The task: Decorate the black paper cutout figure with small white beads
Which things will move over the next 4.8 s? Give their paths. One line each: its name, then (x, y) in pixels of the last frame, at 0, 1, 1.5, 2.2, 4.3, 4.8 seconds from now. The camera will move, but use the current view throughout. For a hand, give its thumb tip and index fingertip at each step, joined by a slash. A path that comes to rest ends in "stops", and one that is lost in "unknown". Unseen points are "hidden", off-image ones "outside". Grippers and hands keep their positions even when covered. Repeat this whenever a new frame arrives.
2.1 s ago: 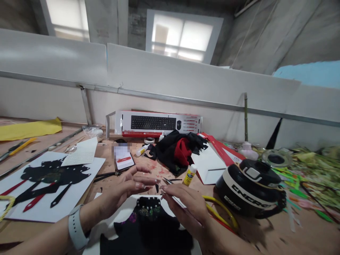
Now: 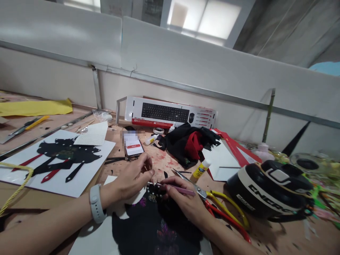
pink tweezers: (178, 189) (178, 190) (180, 189) (196, 180) (166, 197) (164, 199)
left hand: (153, 171)/(152, 169) (153, 168)/(153, 168) (152, 169)/(152, 169) (147, 147)/(148, 154) unknown
right hand: (163, 185)/(160, 184) (164, 186)/(161, 185) (165, 184)/(163, 183) (182, 170)/(180, 169) (159, 195)/(149, 186) (158, 198)/(147, 187)

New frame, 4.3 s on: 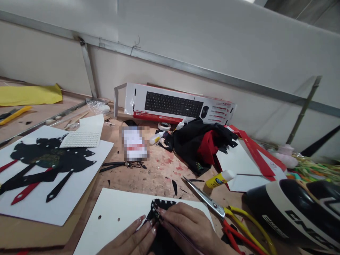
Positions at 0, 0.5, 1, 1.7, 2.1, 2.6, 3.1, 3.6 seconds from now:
pink tweezers: (180, 232) (177, 234) (185, 204) (184, 202) (183, 201) stops
right hand: (168, 223)/(157, 214) (168, 227)/(154, 215) (171, 199)/(166, 192) (170, 198)/(163, 191) (168, 196)/(161, 190) stops

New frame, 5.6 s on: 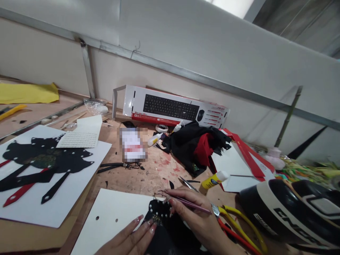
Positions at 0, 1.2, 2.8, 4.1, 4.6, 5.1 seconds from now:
pink tweezers: (185, 203) (180, 205) (185, 219) (188, 212) (194, 211) (198, 206)
left hand: (144, 254)/(157, 237) outside/(157, 242) (145, 252)/(150, 240) outside/(157, 212) (130, 234)/(139, 219) (123, 175)/(142, 191)
right hand: (169, 199)/(164, 192) (164, 204)/(159, 198) (170, 216)/(161, 209) (172, 208)/(166, 204) (176, 205)/(169, 199) (182, 202)/(176, 194)

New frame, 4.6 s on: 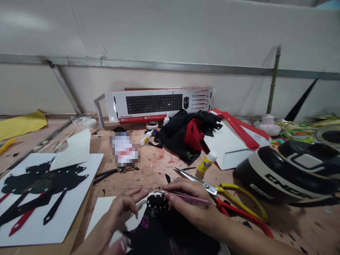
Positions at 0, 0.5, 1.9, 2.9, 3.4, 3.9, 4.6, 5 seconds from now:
pink tweezers: (184, 196) (185, 191) (183, 194) (177, 217) (178, 217) (178, 216) (177, 183) (172, 182)
left hand: (124, 232)/(135, 217) (110, 180)/(128, 190) (111, 181)/(128, 191) (110, 192)/(129, 204) (109, 191)/(130, 203) (107, 189)/(129, 206) (129, 218)/(139, 210) outside/(148, 217)
right hand: (167, 195)/(161, 191) (169, 191)/(164, 185) (167, 194)/(162, 188) (168, 208)/(157, 203) (168, 207)/(158, 202) (170, 206)/(159, 202) (160, 182)/(161, 187) (156, 183)/(157, 187)

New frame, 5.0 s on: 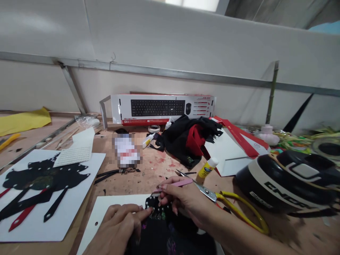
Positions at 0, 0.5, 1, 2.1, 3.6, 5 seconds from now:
pink tweezers: (174, 185) (173, 185) (173, 185) (173, 185) (180, 217) (174, 207)
left hand: outside/(148, 220) (146, 246)/(158, 211) (147, 239)/(159, 203) (141, 229)/(155, 205) (139, 239)/(139, 242) (141, 250)/(142, 243)
right hand: (158, 185)/(159, 189) (157, 186)/(158, 190) (157, 185)/(158, 191) (158, 183)/(158, 188) (165, 214)/(151, 206) (160, 213)/(150, 205)

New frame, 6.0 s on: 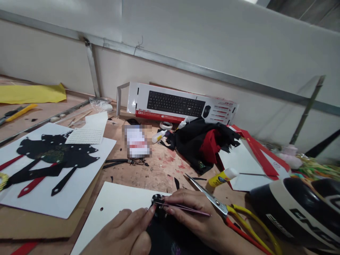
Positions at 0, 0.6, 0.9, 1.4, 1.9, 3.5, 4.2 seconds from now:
left hand: (146, 239)/(142, 239) (146, 240)/(143, 239) (147, 239)/(143, 239) (146, 239)/(143, 240) (143, 238)/(142, 239) (145, 237)/(141, 237) (145, 233)/(150, 216)

